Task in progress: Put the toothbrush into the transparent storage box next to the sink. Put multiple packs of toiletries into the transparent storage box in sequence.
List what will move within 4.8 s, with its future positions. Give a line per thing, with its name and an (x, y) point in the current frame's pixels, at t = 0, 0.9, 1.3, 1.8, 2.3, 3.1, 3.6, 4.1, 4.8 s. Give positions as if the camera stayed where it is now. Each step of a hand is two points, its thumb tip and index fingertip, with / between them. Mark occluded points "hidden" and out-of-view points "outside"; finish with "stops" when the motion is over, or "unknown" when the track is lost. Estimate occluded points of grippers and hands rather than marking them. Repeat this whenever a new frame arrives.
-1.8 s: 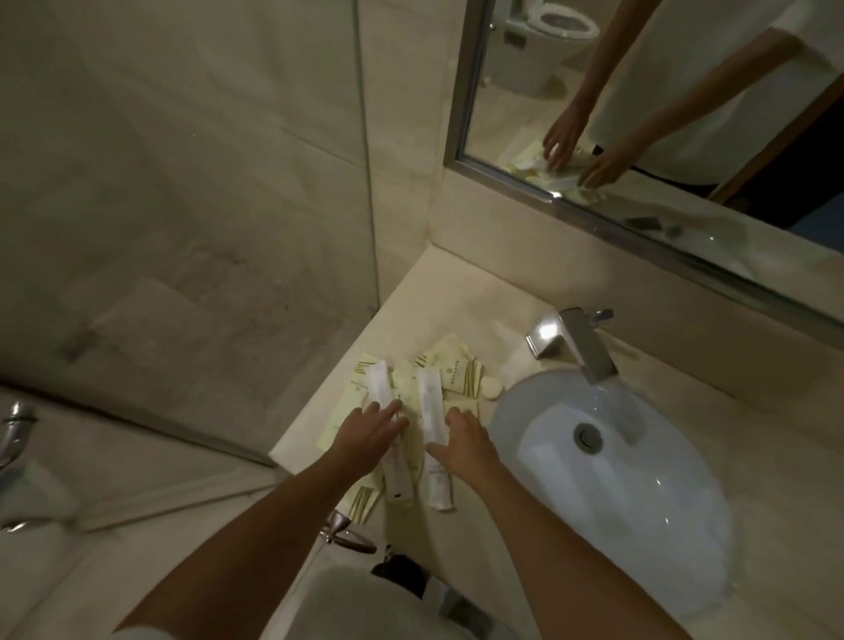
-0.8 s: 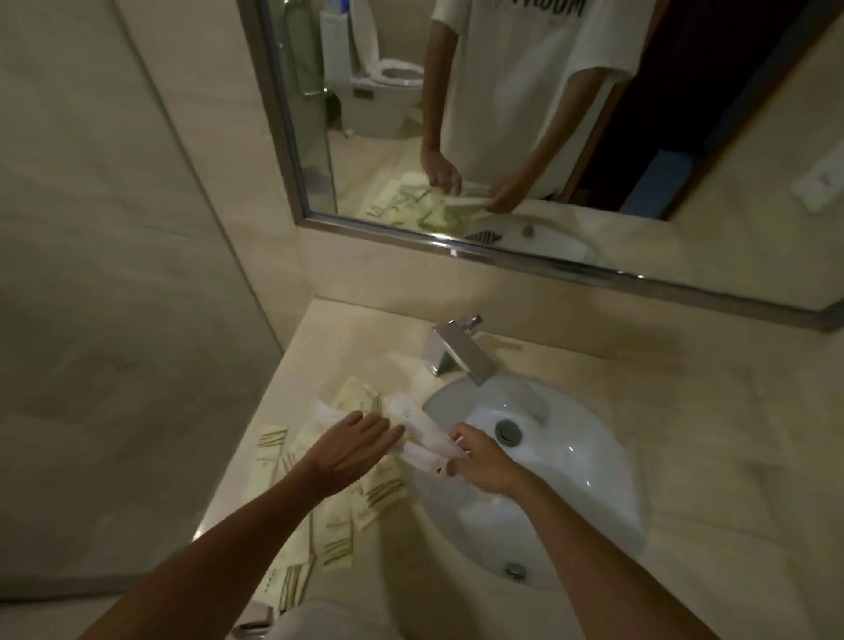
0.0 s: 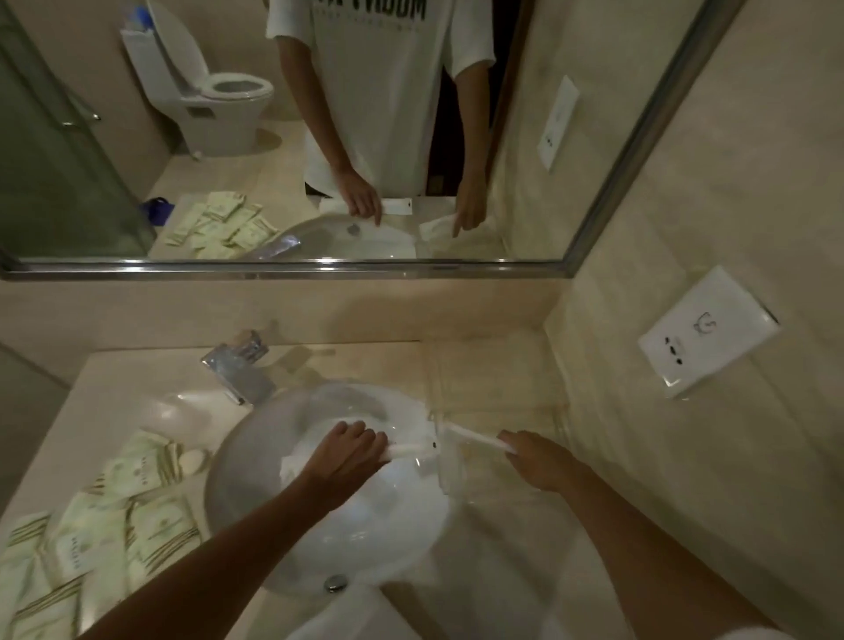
white wrapped toothbrush: (359, 458) (462, 436) (498, 437) (511, 455) (514, 466) (499, 478) stops
white wrapped toothbrush: (485, 441) (500, 476) (515, 476) (520, 473) (520, 477) (500, 487) stops
long yellow toiletry packet: (18, 557) (18, 557) (18, 557) (18, 557) (18, 557) (18, 557) (18, 557) (18, 557) (18, 574)
left hand: (384, 459)/(371, 452) (449, 450)/(470, 439) (489, 446)/(508, 431) (501, 457)/(511, 458) (491, 470)/(516, 448) (446, 440)/(440, 438) (292, 485)/(295, 482) (124, 603)/(119, 580) (15, 616)/outside
right hand: (504, 451)/(499, 435) (514, 478)/(506, 472) (528, 495)/(518, 488) (532, 496)/(533, 494) (535, 483)/(540, 489) (521, 452)/(524, 451) (387, 441)/(388, 439) (226, 496)/(232, 493) (101, 575)/(94, 527)

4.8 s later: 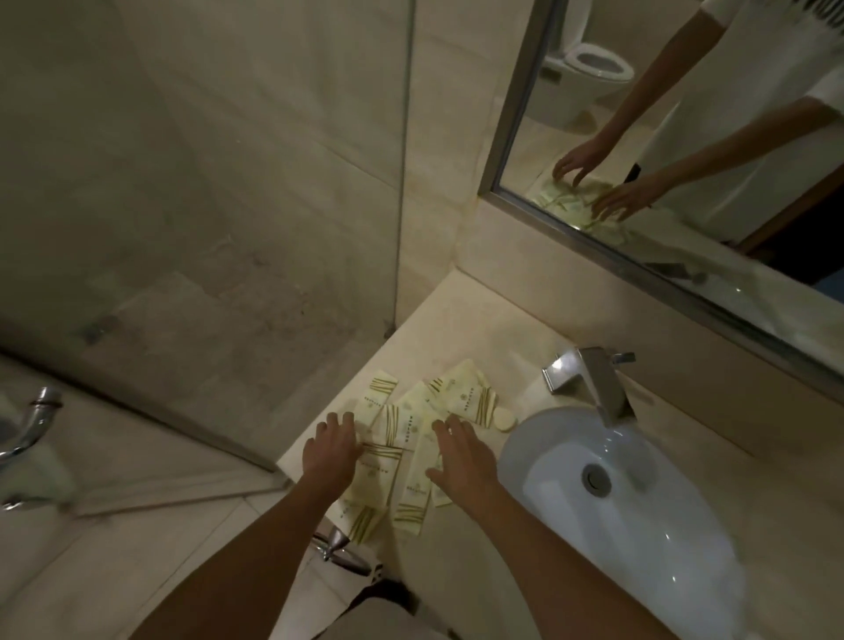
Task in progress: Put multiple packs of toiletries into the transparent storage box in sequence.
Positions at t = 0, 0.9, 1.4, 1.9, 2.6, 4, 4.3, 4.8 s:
long yellow toiletry packet: (364, 410) (358, 408) (365, 406) (449, 400) (713, 530) (783, 574) (789, 579) (840, 630)
long yellow toiletry packet: (418, 482) (415, 478) (417, 479) (506, 487) (828, 637) outside outside outside
left hand: (364, 445)/(350, 420) (356, 434)/(348, 431) (345, 422)/(342, 424) (432, 429)/(427, 433) (676, 530)/(666, 530) (742, 564)/(746, 566) (751, 570)/(748, 569) (794, 606)/(795, 604)
right hand: (429, 466)/(435, 424) (422, 468)/(435, 414) (425, 451)/(445, 417) (524, 462)/(530, 456) outside outside outside outside

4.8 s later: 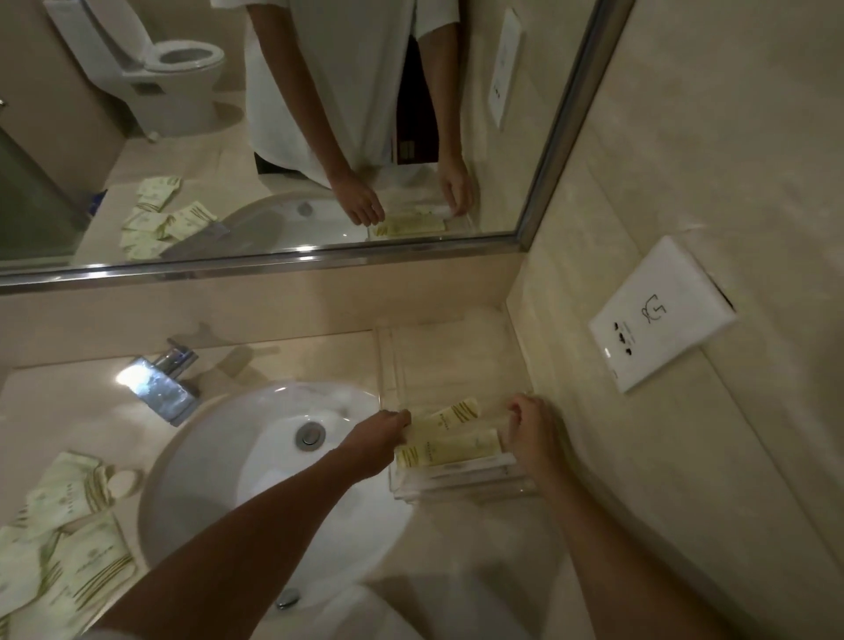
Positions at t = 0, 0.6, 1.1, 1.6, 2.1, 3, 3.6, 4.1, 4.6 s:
long yellow toiletry packet: (437, 421) (465, 446) (462, 447) (450, 450) stops
small yellow striped sachet: (95, 557) (95, 557) (95, 557) (95, 557) (95, 557) (95, 557) (84, 559) (87, 551) (83, 532)
left hand: (400, 434)/(402, 430) (422, 445)/(452, 417) (413, 450)/(451, 418) (350, 427)/(364, 420) (164, 501)/(182, 491) outside outside outside outside
right hand: (518, 416)/(509, 408) (525, 417)/(516, 409) (518, 418)/(508, 411) (454, 414)/(450, 417) (276, 446)/(289, 453) (85, 568)/(76, 544) (94, 578)/(65, 531) (77, 568)/(88, 519) (69, 545)/(98, 500)

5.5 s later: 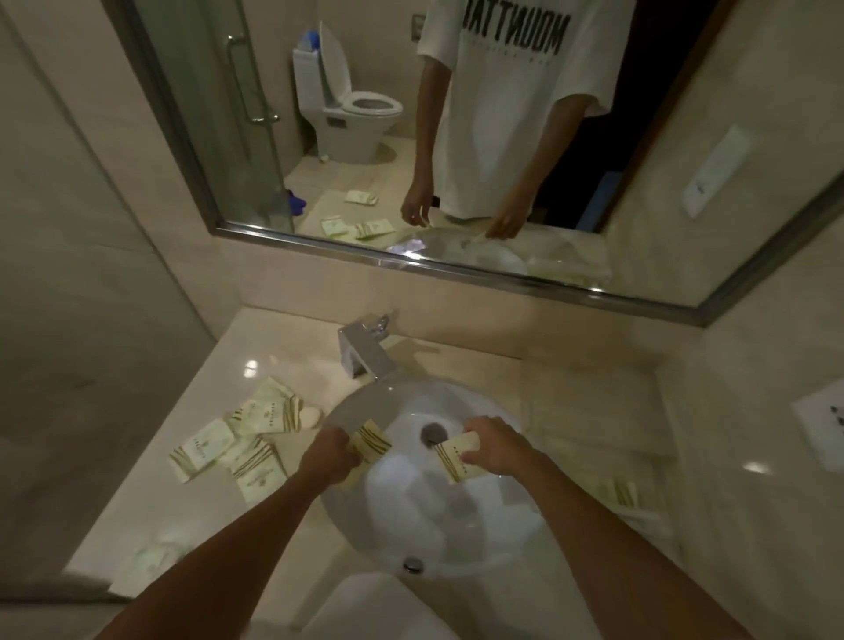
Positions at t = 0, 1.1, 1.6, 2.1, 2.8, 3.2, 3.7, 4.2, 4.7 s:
small yellow striped sachet: (367, 446) (476, 430) (476, 432) (538, 446) (571, 463) (565, 451) stops
small yellow striped sachet: (460, 457) (583, 454) (572, 451) (577, 446) (577, 446) hidden hidden hidden hidden
left hand: (360, 457)/(348, 448) (466, 430)/(458, 431) (467, 433)/(461, 427) (533, 450)/(531, 435) (570, 473)/(557, 472) (560, 453)/(554, 455) (553, 449)/(531, 464) (520, 423)/(513, 422) (405, 418)/(400, 408)
right hand: (461, 455)/(464, 433) (584, 458)/(613, 455) (575, 457)/(592, 457) (637, 463)/(643, 459) (656, 462)/(658, 457) (653, 462)/(654, 457) (651, 467)/(651, 462) (625, 445)/(624, 450) (515, 416)/(513, 416)

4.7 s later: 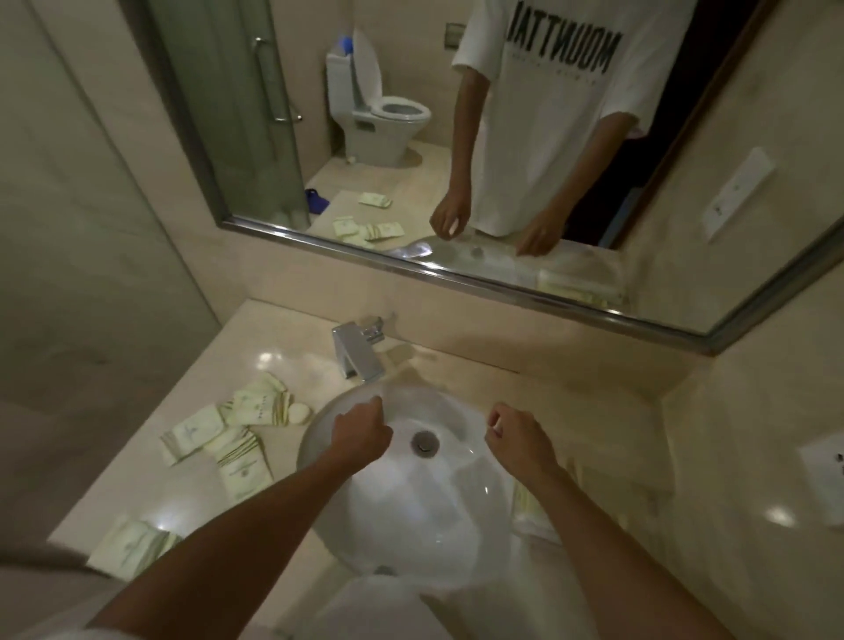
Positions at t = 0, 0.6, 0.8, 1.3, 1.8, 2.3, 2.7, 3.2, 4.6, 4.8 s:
small yellow striped sachet: (132, 549) (132, 549) (132, 549) (136, 551) (153, 521) (205, 453) (299, 464) (394, 469) (474, 474) (481, 472)
small yellow striped sachet: (244, 468) (244, 468) (244, 468) (244, 468) (232, 478) (268, 465) (366, 458) (485, 477) (556, 468) (558, 468)
left hand: (382, 424)/(379, 413) (194, 506)/(186, 482) (157, 531)/(167, 495) (127, 536)/(149, 501) (152, 522)/(155, 496) (206, 488)/(193, 483) (310, 473)/(300, 468) (406, 471)/(404, 466) (482, 476)/(467, 464) (488, 471)/(479, 471)
right hand: (493, 431)/(491, 430) (308, 437)/(305, 446) (286, 451)/(270, 463) (237, 474)/(242, 465) (224, 485)/(239, 462) (271, 458)/(272, 442) (371, 453)/(372, 427) (484, 481)/(498, 466) (569, 484)/(581, 490) (585, 487)/(597, 494)

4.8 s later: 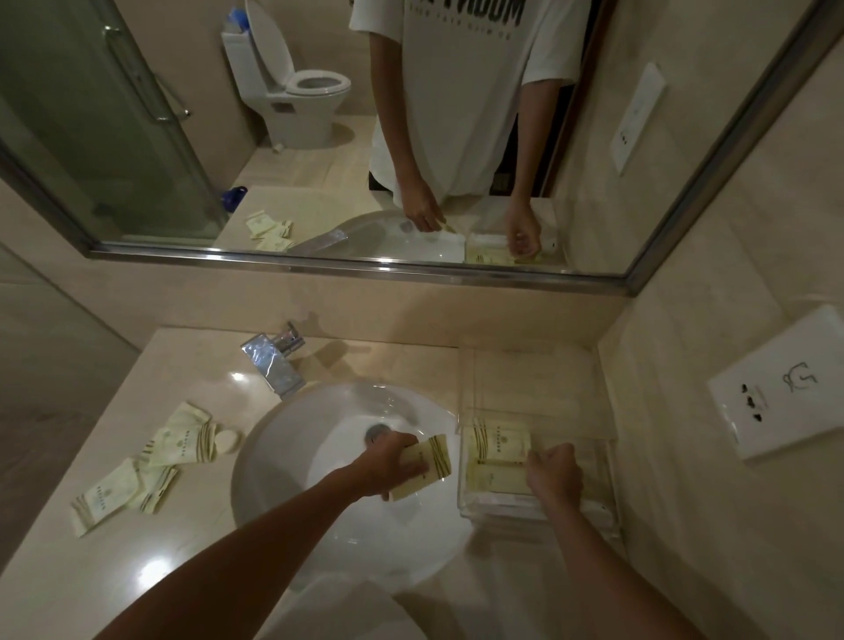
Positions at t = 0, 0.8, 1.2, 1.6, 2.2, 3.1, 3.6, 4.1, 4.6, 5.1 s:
small yellow striped sachet: (419, 466) (506, 461) (499, 442) stops
small yellow striped sachet: (105, 496) (105, 496) (105, 496) (105, 496) (105, 496) (105, 496) (105, 496) (104, 494) (93, 503) (78, 484)
small yellow striped sachet: (183, 445) (183, 445) (183, 445) (183, 445) (183, 445) (183, 445) (183, 445) (183, 445) (180, 441) (169, 432)
left hand: (426, 463)/(416, 465) (513, 466)/(507, 471) (509, 460)/(501, 465) (508, 445)/(503, 459) (448, 448)/(441, 453) (183, 492)/(179, 484) (113, 498)/(109, 475) (107, 512)/(93, 487) (106, 515)/(85, 520) (91, 484)/(87, 492)
right hand: (532, 455)/(546, 459) (589, 447)/(588, 447) (596, 454)/(594, 453) (594, 455)/(592, 455) (550, 440)/(547, 442) (292, 456)/(294, 454) (215, 459)/(208, 457) (174, 445)/(171, 438) (172, 453)/(178, 418) (155, 435)/(152, 427)

